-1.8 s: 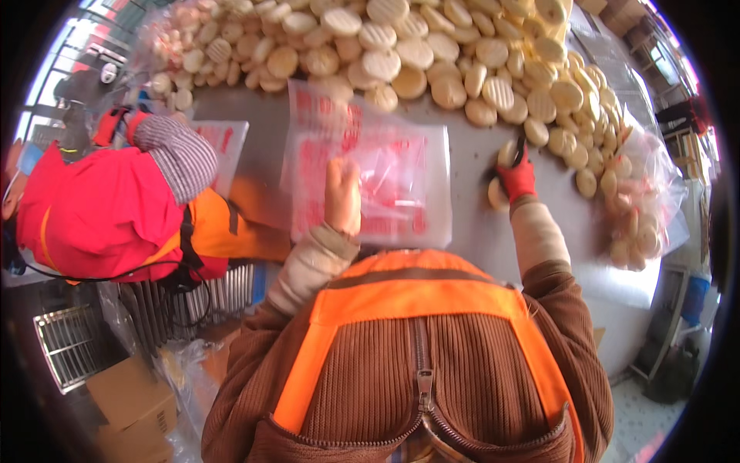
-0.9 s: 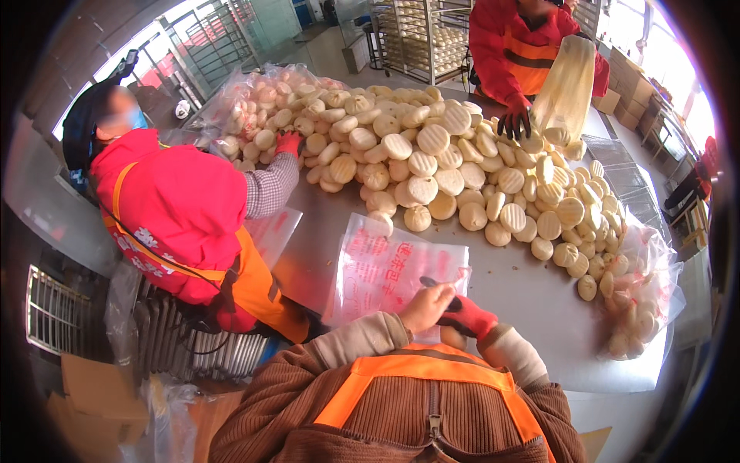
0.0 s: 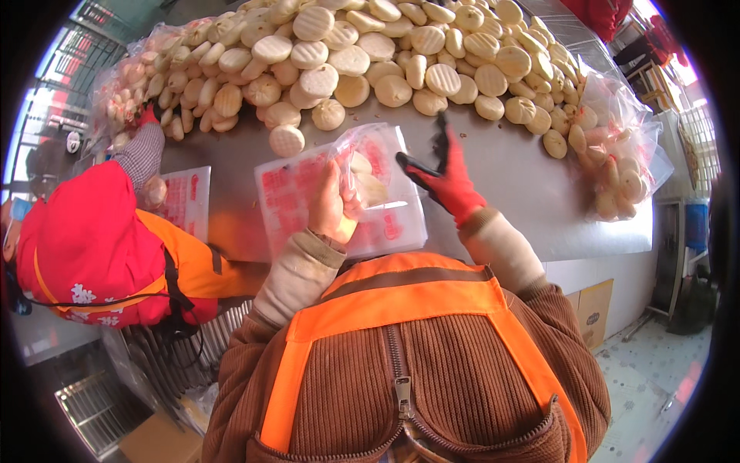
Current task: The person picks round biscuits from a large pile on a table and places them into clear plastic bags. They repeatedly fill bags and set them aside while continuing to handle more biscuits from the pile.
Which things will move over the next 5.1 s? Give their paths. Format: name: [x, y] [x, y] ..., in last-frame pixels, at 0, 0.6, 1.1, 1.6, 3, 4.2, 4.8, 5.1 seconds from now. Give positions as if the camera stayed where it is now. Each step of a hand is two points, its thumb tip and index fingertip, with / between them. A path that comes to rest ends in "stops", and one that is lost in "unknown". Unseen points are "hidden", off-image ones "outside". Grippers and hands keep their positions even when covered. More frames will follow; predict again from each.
clear plastic bag with red print: [361, 174] [379, 147] [398, 169] [396, 165] [377, 170] [365, 177] [375, 171] [383, 166]
round pale biscuit: [360, 164] [373, 138] [386, 136] [392, 134] hidden hidden hidden hidden
round pale biscuit: [369, 189] [367, 182] [385, 171] hidden hidden hidden hidden hidden
round pale biscuit: [489, 108] [489, 108] [487, 107] [387, 160] hidden hidden hidden hidden
round pale biscuit: [429, 102] [429, 102] [429, 102] [429, 102] [446, 88] [378, 184] hidden hidden
round ridged biscuit: [443, 79] [443, 79] [443, 79] [443, 79] [368, 202] hidden hidden hidden
left hand: [327, 161]/[352, 153] [306, 147]/[335, 134] [306, 155]/[336, 140] [319, 144]/[350, 131] [311, 153]/[346, 141] [318, 159]/[339, 193] [298, 163]/[327, 152] [304, 157]/[331, 143]
right hand: [407, 160]/[446, 114] [422, 126]/[418, 111] [474, 121]/[493, 97] [491, 92]/[485, 49] [452, 80]/[439, 79] [406, 213]/[389, 150] [454, 115]/[426, 93] [447, 109]/[463, 75]

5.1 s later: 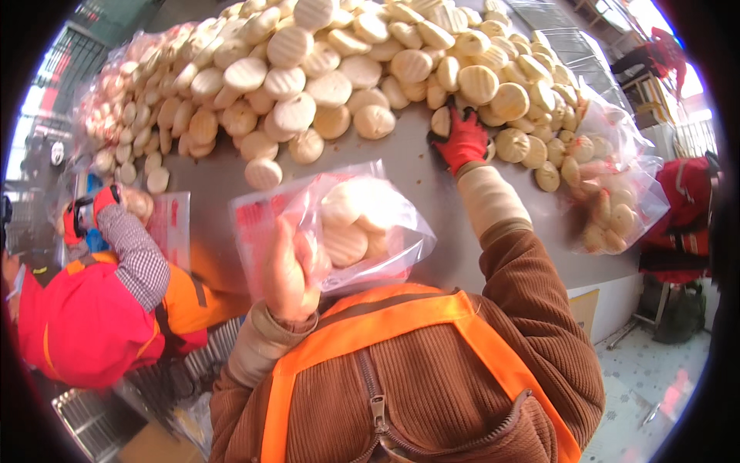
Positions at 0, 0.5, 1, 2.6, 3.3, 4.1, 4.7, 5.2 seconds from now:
clear plastic bag with red print: [358, 226] [355, 232] [352, 235] [406, 231] [363, 215] [356, 235] [342, 212] [393, 225]
round ridged biscuit: [445, 120] [354, 231] hidden hidden hidden hidden hidden hidden
round pleated biscuit: [511, 145] [511, 145] [511, 145] [563, 202] [370, 216] hidden hidden hidden
round pale biscuit: [373, 122] [373, 122] [373, 122] [373, 122] [373, 122] [328, 217] hidden hidden
left hand: [275, 220]/[305, 198] [277, 220]/[305, 216] [278, 215]/[308, 219] [335, 199]/[367, 196] [279, 203]/[300, 211] [292, 201]/[313, 213] [261, 210]/[274, 181] [324, 211]/[340, 205]
right hand: [433, 138]/[454, 101] [409, 272]/[392, 217] [501, 140]/[471, 124] [561, 184]/[513, 154] [385, 134]/[396, 96] [335, 242]/[344, 200] [430, 181]/[428, 150] [473, 199]/[472, 171]

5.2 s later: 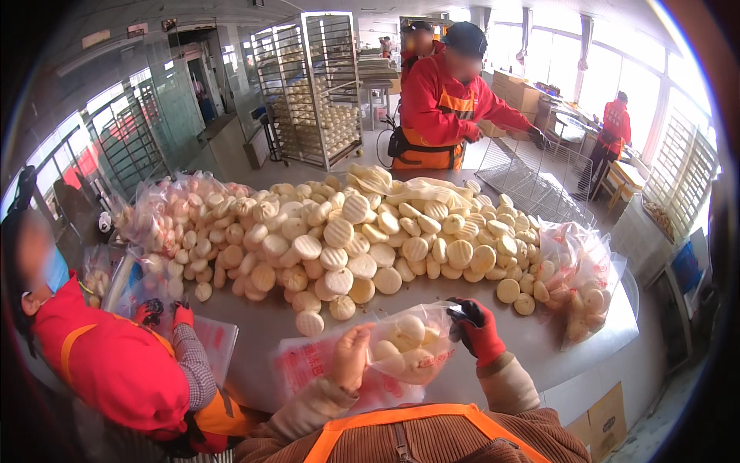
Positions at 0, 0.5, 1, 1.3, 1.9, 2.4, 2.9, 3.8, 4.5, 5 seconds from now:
clear plastic bag with red print: [410, 344] [421, 344] [415, 347] [422, 325] [429, 333] [440, 328] [458, 334] [475, 339] [552, 368] [634, 311]
left hand: [367, 334]/[376, 332] [390, 335]/[392, 328] [381, 366]/[381, 362] [381, 331]/[381, 345] [389, 343]/[388, 352] [409, 357]/[416, 339] [428, 351]/[432, 349] [449, 318]/[447, 319] [514, 384]/[525, 363] [436, 375]/[439, 366]
right hand: [460, 321]/[457, 304] [471, 329]/[470, 314] [463, 329]/[464, 314] [470, 317]/[469, 301] [465, 334]/[468, 321] [476, 315]/[479, 305] [502, 320]/[501, 308] [523, 318]/[519, 302] [595, 356]/[594, 350] [660, 307]/[660, 305]

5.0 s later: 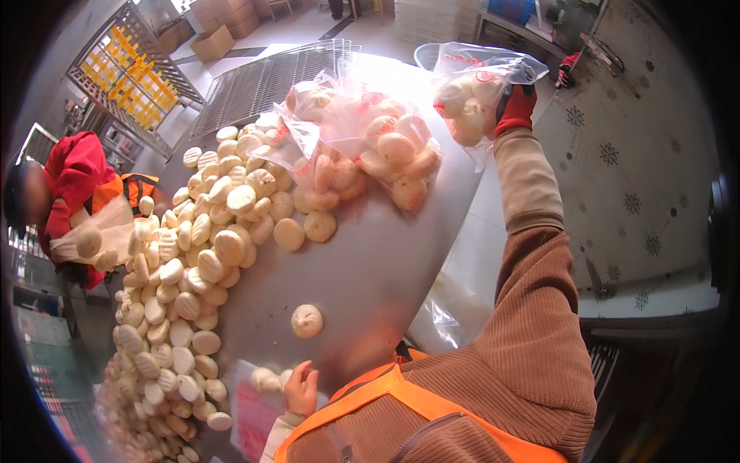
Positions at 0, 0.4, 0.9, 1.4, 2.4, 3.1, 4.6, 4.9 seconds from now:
clear plastic bag with red print: [474, 98] [458, 107] [437, 110] [437, 110] [437, 110] hidden hidden hidden
clear plastic bag with red print: hidden hidden hidden [274, 413] [256, 424] [259, 446] [264, 409] [263, 419]
stack of printed plastic bags: [264, 411] [264, 411] [264, 411] [275, 422] [268, 440] stops
round pleated biscuit: [265, 381] [265, 381] [263, 386] [242, 351] [242, 351] [242, 351] [245, 409] [247, 423]
round pleated biscuit: [288, 380] [292, 383] [296, 387] [289, 377] [271, 353] [271, 353] [274, 413] [271, 425]
left hand: [315, 374]/[309, 363] [309, 377]/[307, 370] [286, 393]/[268, 397] [309, 402]/[276, 396] [272, 422]/[274, 423] [250, 462]/[258, 462] [255, 422]/[255, 416] [244, 429]/[248, 427]
right hand: [510, 74]/[507, 70] [463, 86]/[467, 82] [365, 311]/[342, 278] [304, 373]/[276, 363] [279, 421]/[261, 412] [282, 406]/[262, 396] [264, 400]/[252, 385] [268, 389]/[256, 366]

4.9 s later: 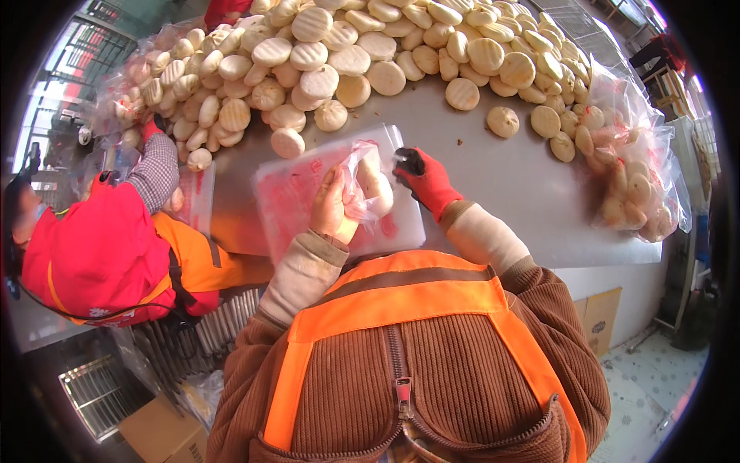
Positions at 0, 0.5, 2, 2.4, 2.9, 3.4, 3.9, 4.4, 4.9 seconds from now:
clear plastic bag with red print: [368, 183] [340, 169] [382, 203] [361, 196] [379, 191] [397, 211] [411, 211] [414, 210] [398, 213]
round pleated biscuit: [502, 122] [502, 122] [502, 122] [502, 122] [484, 172] [492, 237] [412, 194] [407, 200] hidden
round pleated biscuit: [369, 168] [358, 142] [380, 167] [379, 171] [368, 156] hidden hidden hidden hidden
round pleated biscuit: [377, 197] [343, 189] [369, 210] [374, 206] [365, 198] [375, 223] [392, 223] [388, 230] hidden
round pleated biscuit: hidden hidden hidden hidden hidden [487, 149] [518, 139] [549, 150] [406, 210]
left hand: [331, 168]/[340, 171] [281, 179]/[299, 173] [308, 205]/[323, 213] [293, 188]/[304, 182] [312, 188]/[328, 200] [350, 202]/[370, 208] [328, 193]/[343, 201] [353, 187]/[369, 199] [332, 192]/[344, 205]
right hand: [399, 169]/[410, 143] [421, 126]/[411, 95] [501, 165]/[520, 136] [507, 119]/[531, 102] [473, 179]/[495, 153] [536, 256]/[481, 185] [492, 154]/[519, 122] [564, 155]/[565, 124] [462, 209]/[459, 175]

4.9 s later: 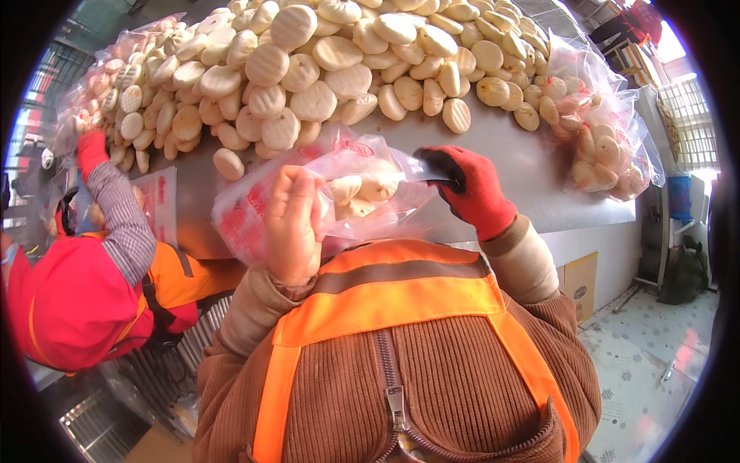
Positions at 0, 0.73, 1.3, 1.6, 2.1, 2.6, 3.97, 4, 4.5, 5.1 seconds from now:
clear plastic bag with red print: [368, 191] [383, 193] [383, 185] [396, 190] [384, 189] [392, 186] [390, 189] [390, 191] [384, 184] [364, 180]
round pleated biscuit: [377, 183] [386, 169] [388, 167] [389, 167] [389, 165] [384, 161] hidden hidden hidden hidden
round ridged biscuit: [457, 115] [457, 115] [471, 168] [365, 202] [377, 207] hidden hidden hidden hidden hidden
round ridged biscuit: hidden hidden [456, 75] [452, 81] [465, 145] [351, 200] hidden hidden hidden hidden
round pale biscuit: hidden hidden [435, 90] [435, 90] [435, 90] [440, 94] [382, 191] [386, 190] hidden hidden
round pleated biscuit: hidden hidden [409, 90] [409, 90] [409, 90] [409, 90] [409, 90] [409, 90] [494, 102] [407, 162]
left hand: [296, 175]/[310, 187] [329, 258]/[337, 244] [351, 256]/[365, 239] [359, 258]/[364, 242] [364, 257]/[368, 238] [363, 257]/[360, 235] [364, 250]/[365, 233] [363, 250]/[365, 233] [357, 235]/[362, 221] [334, 231]/[336, 216]
right hand: [433, 181]/[426, 147] [468, 117]/[469, 91] [522, 176]/[488, 95] [444, 100]/[460, 69] [509, 159]/[485, 96] [437, 96]/[450, 70] [444, 89]/[440, 72] [430, 97]/[429, 70] [496, 88]/[461, 69] [434, 136]/[420, 114]

